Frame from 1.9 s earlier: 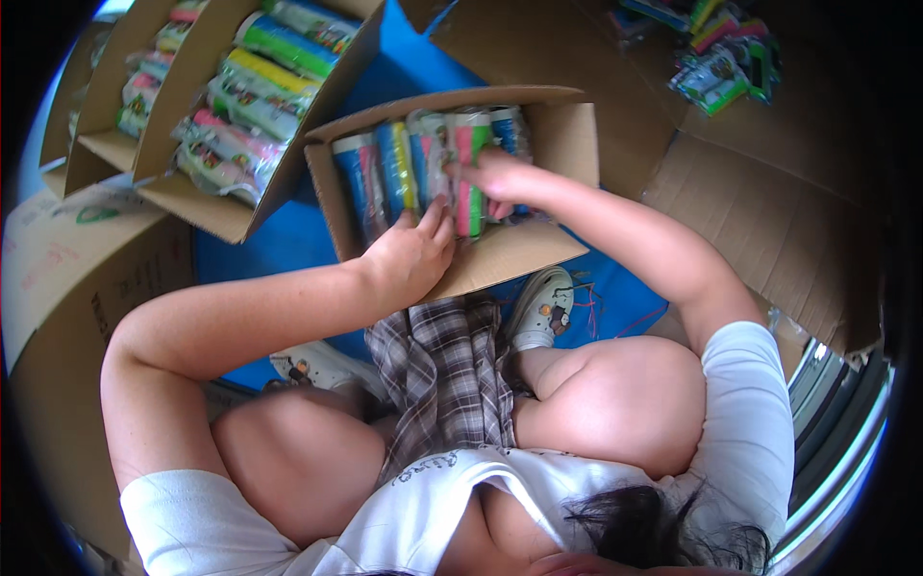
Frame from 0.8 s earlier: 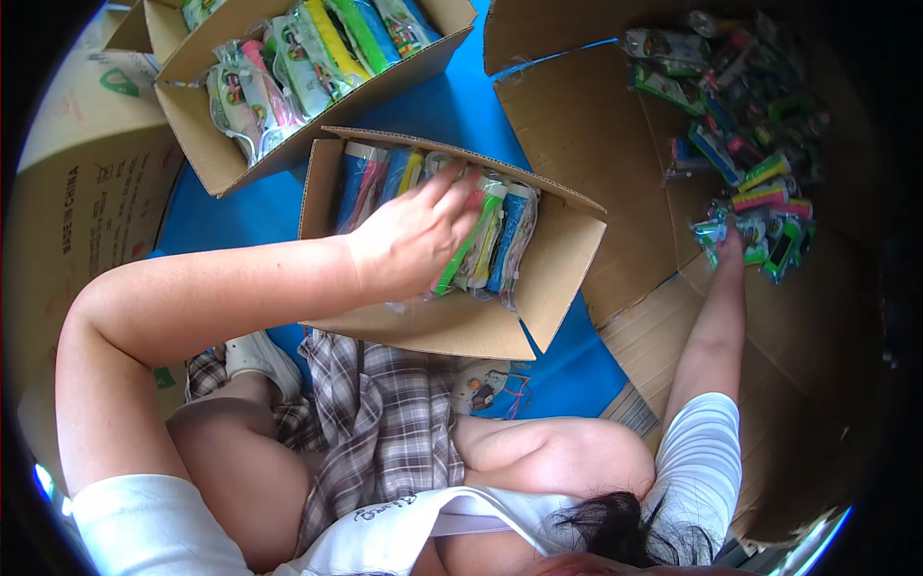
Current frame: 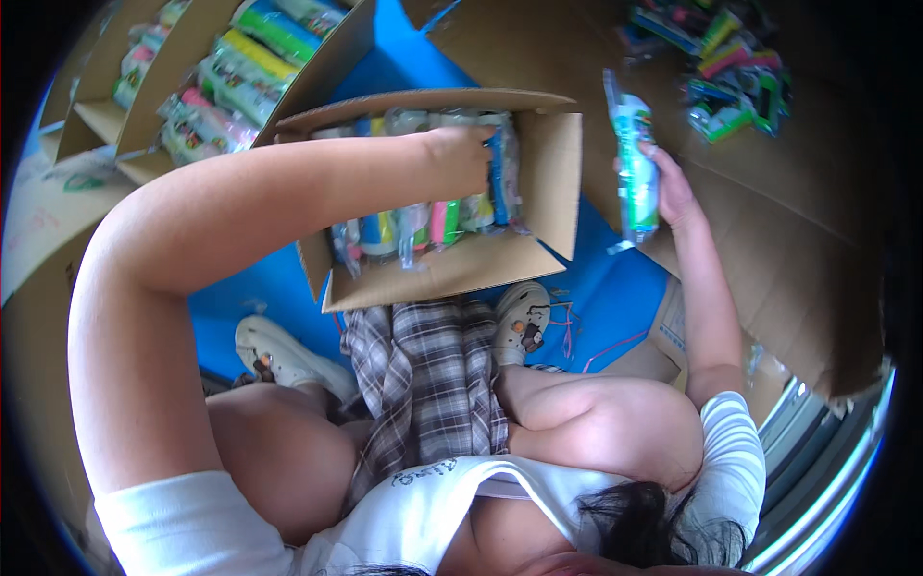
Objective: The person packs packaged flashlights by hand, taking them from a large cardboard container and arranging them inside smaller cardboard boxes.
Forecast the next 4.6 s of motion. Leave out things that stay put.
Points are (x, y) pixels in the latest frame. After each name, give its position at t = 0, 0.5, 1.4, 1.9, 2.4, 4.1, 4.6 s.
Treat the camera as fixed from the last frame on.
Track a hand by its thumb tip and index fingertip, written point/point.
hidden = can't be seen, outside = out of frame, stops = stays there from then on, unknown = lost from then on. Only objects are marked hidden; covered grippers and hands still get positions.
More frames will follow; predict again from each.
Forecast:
pink and green packaged flashlight: (444, 194) (502, 185) (447, 171) (425, 165) (445, 175) stops
blue and green packaged flashlight: (635, 166) (637, 173) (489, 174) (482, 172) stops
left hand: (445, 182)/(456, 180) (475, 216)/(451, 186) (462, 228)/(450, 192) (456, 238)/(442, 203) (466, 244)/(470, 221) (507, 217)/(500, 208) (429, 219)/(456, 191)
right hand: (640, 148)/(621, 148) (636, 218)/(631, 140) (479, 196)/(496, 185) (493, 181)/(494, 183) (703, 135)/(706, 143) (540, 230)/(531, 194) (540, 218)/(530, 197)

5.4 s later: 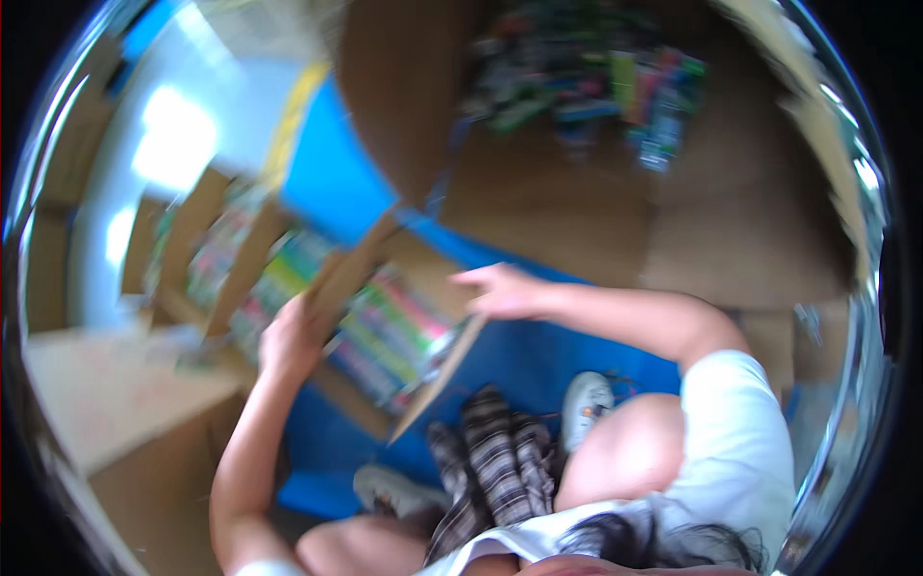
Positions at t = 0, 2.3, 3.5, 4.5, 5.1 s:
small open cardboard box: (387, 331) (330, 327) stops
small open cardboard box: hidden hidden (563, 352) (526, 317) (531, 333)
green packaged flashlight: hidden hidden (573, 108) (505, 328) (469, 342)
left hand: (311, 323)/(303, 302) (284, 329)/(282, 314) (494, 359)/(502, 327) (451, 278)/(472, 255) (440, 295)/(463, 273)

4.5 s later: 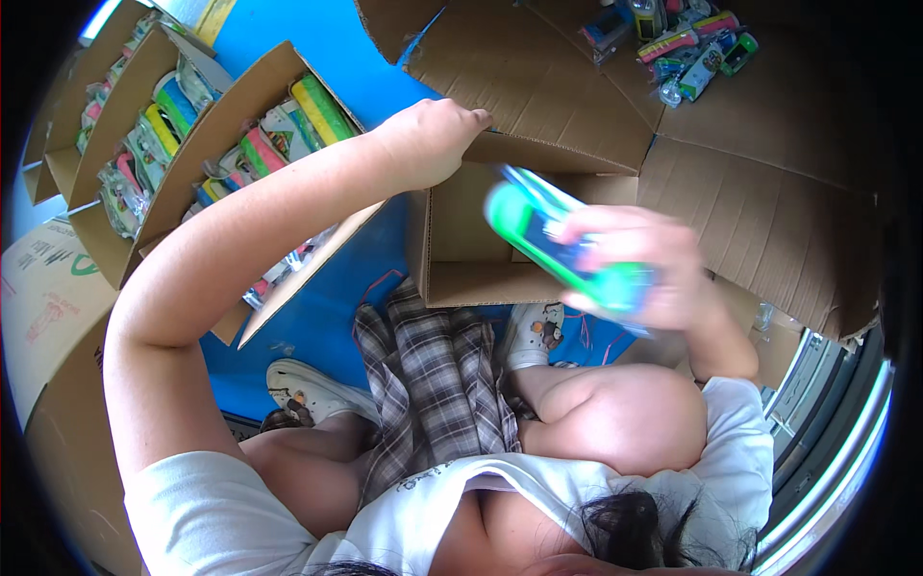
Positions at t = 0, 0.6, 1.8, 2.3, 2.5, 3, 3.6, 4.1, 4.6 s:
small open cardboard box: (522, 216) (519, 237) (506, 236) (515, 232) (507, 228) (508, 229) (517, 242) (502, 236) (503, 237)
green packaged flashlight: (565, 252) (449, 230) (418, 211) stops
yellow and green packaged flashlight: hidden hidden (623, 12) (662, 121) (527, 281) (450, 215) (442, 213) (439, 212) (432, 208)
blue packaged flashlight: hidden hidden hidden hidden hidden hidden (623, 22) (599, 10) (598, 44)
left hand: (441, 143)/(474, 123) (422, 161)/(457, 140) (426, 177)/(436, 160) (419, 164)/(444, 138) (411, 164)/(442, 136) (416, 156)/(448, 136) (425, 171)/(446, 147) (481, 314)/(466, 280) (444, 306)/(444, 281)
right hand: (582, 294)/(586, 262) (458, 266)/(446, 261) (617, 36)/(610, 20) (765, 133)/(769, 120) (561, 317)/(560, 301) (472, 283)/(445, 274) (454, 261)/(430, 253) (584, 23)/outside (598, 54)/(608, 30)

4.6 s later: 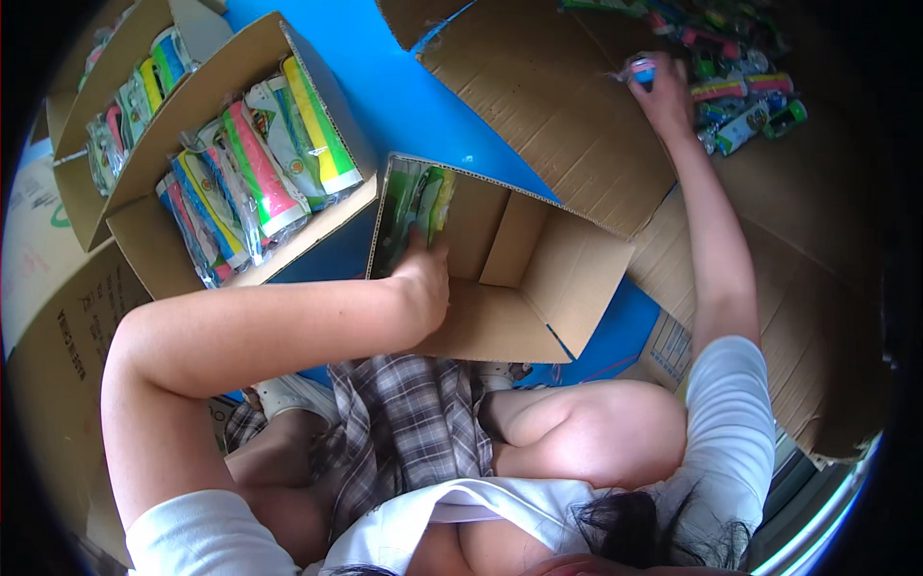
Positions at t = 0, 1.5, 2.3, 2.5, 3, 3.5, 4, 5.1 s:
blue packaged flashlight: (639, 71) (476, 234) (479, 218) (469, 223) (475, 230) (464, 227) (470, 226) (484, 231)
pink and blue packaged flashlight: hidden hidden hidden hidden hidden (621, 116) (663, 236) (489, 242)
left hand: (428, 320)/(430, 292) (421, 294)/(427, 271) (451, 300)/(447, 282) (446, 310)/(442, 293) (460, 311)/(464, 297) (442, 298)/(442, 280) (434, 338)/(421, 307) (492, 357)/(461, 323)
right hand: (635, 80)/(652, 59) (463, 249)/(461, 250) outside outside outside (615, 137)/(617, 119) (687, 280)/(691, 178) (494, 280)/(494, 241)

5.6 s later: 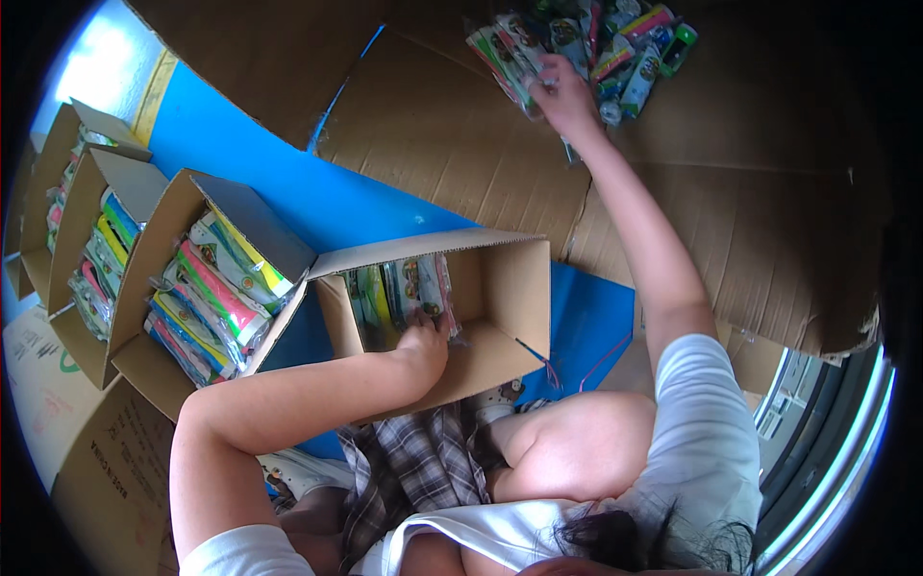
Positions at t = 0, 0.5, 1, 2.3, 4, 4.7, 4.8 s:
pink and blue packaged flashlight: (541, 72) (516, 123) (484, 297) (455, 266) (457, 270) (448, 279) (448, 279)
blue and green packaged flashlight: (577, 133) (577, 133) (577, 133) (571, 150) (493, 314) (475, 289) (473, 286)
left hand: (426, 353)/(438, 325) (442, 343)/(441, 332) (421, 354)/(441, 326) (468, 332)/(473, 306) (433, 320)/(453, 311) (403, 323)/(421, 312) (399, 321)/(416, 310)
right hand: (527, 81)/(540, 60) (533, 140)/(518, 142) (486, 317)/(500, 270) (567, 164)/(569, 166) (513, 284)/(482, 283) (465, 337)/(464, 312) (461, 337)/(459, 310)

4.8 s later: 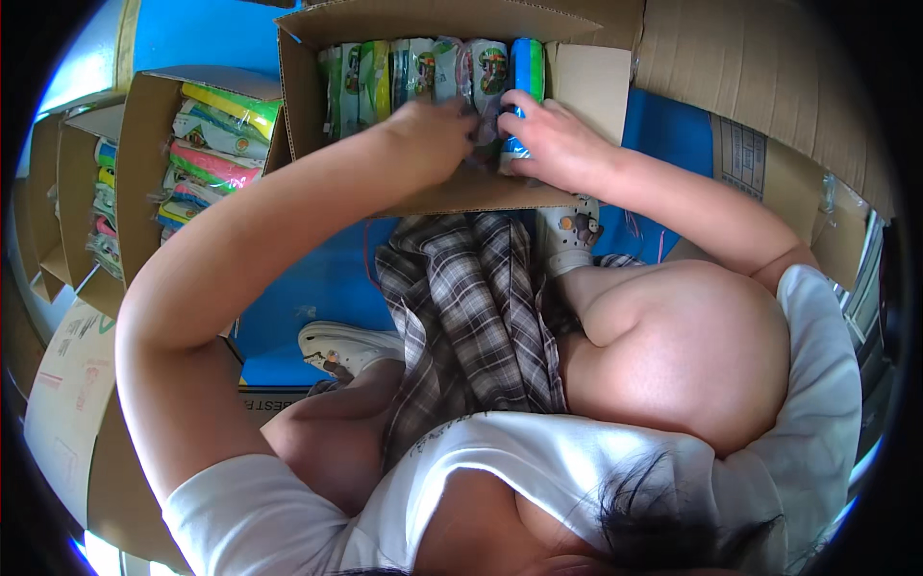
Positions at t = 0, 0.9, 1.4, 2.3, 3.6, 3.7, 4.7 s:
small open cardboard box: (454, 108) (448, 107) (450, 102) (452, 129) (442, 139) (438, 138) (433, 154)
pink and blue packaged flashlight: (489, 94) (474, 92) (474, 92) (474, 92) (486, 140) (485, 140) (475, 140)
blue and green packaged flashlight: (524, 104) (523, 100) (513, 164) (513, 164) (513, 164) (513, 164) (498, 163)
left hand: (438, 155)/(459, 142) (344, 68)/(367, 42) (319, 76)/(285, 74) (362, 25)/(349, 37) outside/(354, 7) outside (427, 176)/(440, 176)
right hand: (517, 167)/(511, 135) (536, 155)/(506, 117) (451, 149)/(437, 140) (452, 128)/(423, 120) (511, 112)/(496, 109) (526, 139)/(509, 137) (506, 207)/(474, 186)

